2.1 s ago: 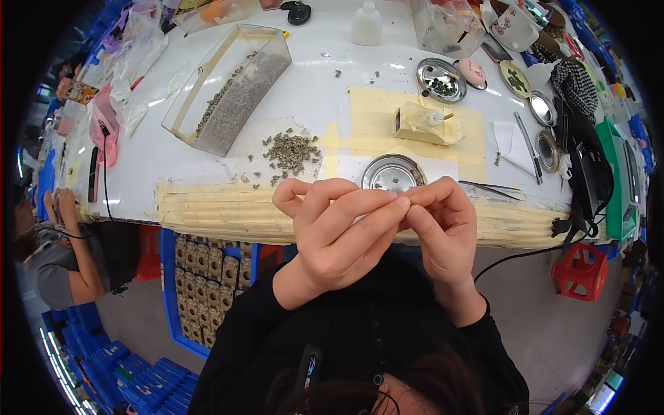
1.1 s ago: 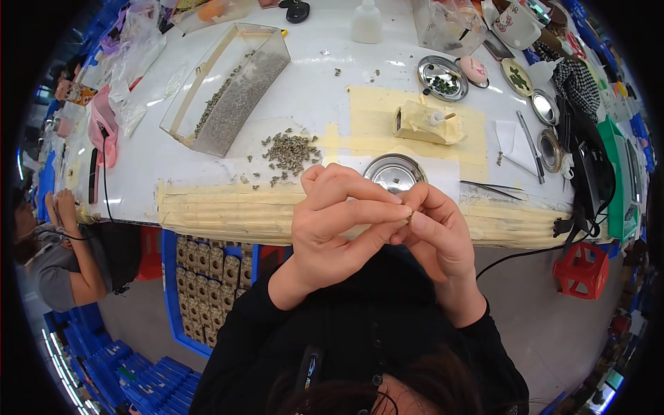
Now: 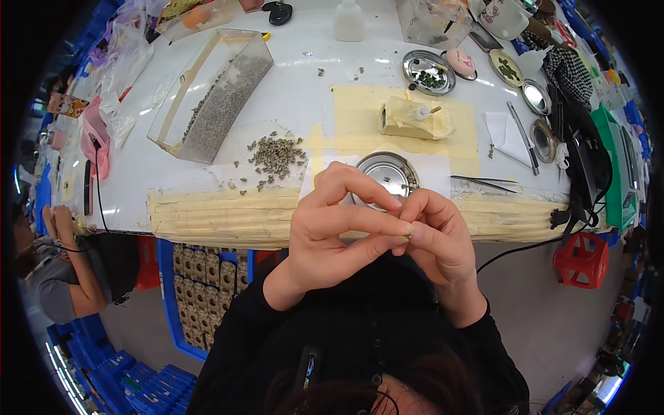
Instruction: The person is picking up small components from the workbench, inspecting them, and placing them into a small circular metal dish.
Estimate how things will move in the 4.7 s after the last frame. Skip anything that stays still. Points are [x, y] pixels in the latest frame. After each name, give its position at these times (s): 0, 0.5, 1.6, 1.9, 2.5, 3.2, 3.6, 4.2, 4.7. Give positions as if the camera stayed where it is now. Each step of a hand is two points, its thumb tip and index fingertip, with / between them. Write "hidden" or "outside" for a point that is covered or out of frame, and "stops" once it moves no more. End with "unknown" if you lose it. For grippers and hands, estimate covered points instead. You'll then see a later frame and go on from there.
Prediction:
small metal component: [409, 236] [402, 217] [398, 211] [400, 243] [399, 219] [392, 212] [394, 212] [392, 218] [393, 218]
left hand: [396, 245]/[400, 230] [381, 222]/[396, 212] [375, 221]/[390, 212] [390, 248]/[392, 232] [384, 226]/[389, 213] [384, 220]/[384, 207] [383, 217]/[385, 208] [380, 221]/[386, 210] [378, 222]/[384, 212]
right hand: [410, 232]/[403, 222] [403, 225]/[404, 208] [402, 221]/[403, 215] [406, 234]/[401, 226] [405, 220]/[400, 210] [404, 211]/[393, 204] [401, 214]/[393, 206] [402, 216]/[396, 210] [400, 210]/[390, 211]

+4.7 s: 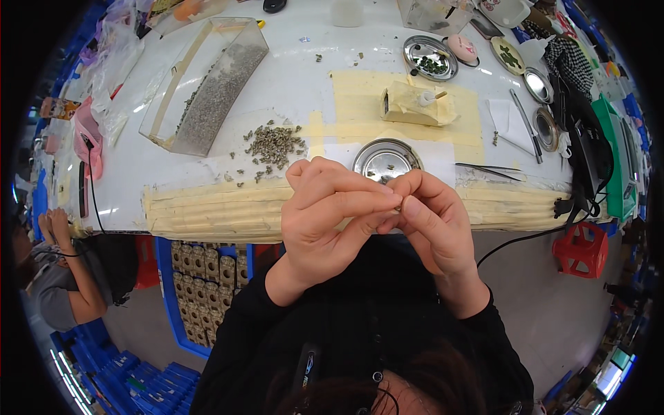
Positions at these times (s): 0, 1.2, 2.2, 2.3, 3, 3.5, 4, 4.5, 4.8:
small metal component: hidden hidden hidden hidden [302, 145] [371, 184] [382, 206] [381, 193] [378, 196]
left hand: [383, 212]/[390, 201] [380, 215]/[392, 201] [356, 180]/[356, 171] [335, 167]/[333, 158] [300, 149]/[294, 150] [357, 186]/[353, 171] [382, 221]/[355, 218] [374, 201]/[354, 152] [371, 206]/[362, 161]
right hand: [407, 199]/[395, 200] [407, 202]/[396, 199] [462, 177]/[458, 167] [465, 176]/[460, 166] [441, 183]/[437, 175] [395, 192]/[390, 184] [391, 206]/[387, 207] [390, 197]/[399, 188] [389, 207]/[391, 189]

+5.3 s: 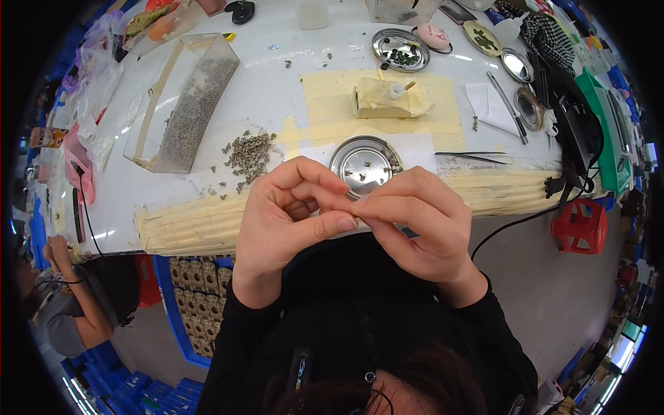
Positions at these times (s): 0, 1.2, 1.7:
small metal component: [355, 215] [366, 202] [368, 203]
left hand: [346, 221]/[342, 188] [347, 213]/[360, 191] [352, 209]/[354, 195]
right hand: [370, 216]/[362, 205] [370, 201]/[362, 197] [375, 198]/[364, 198]

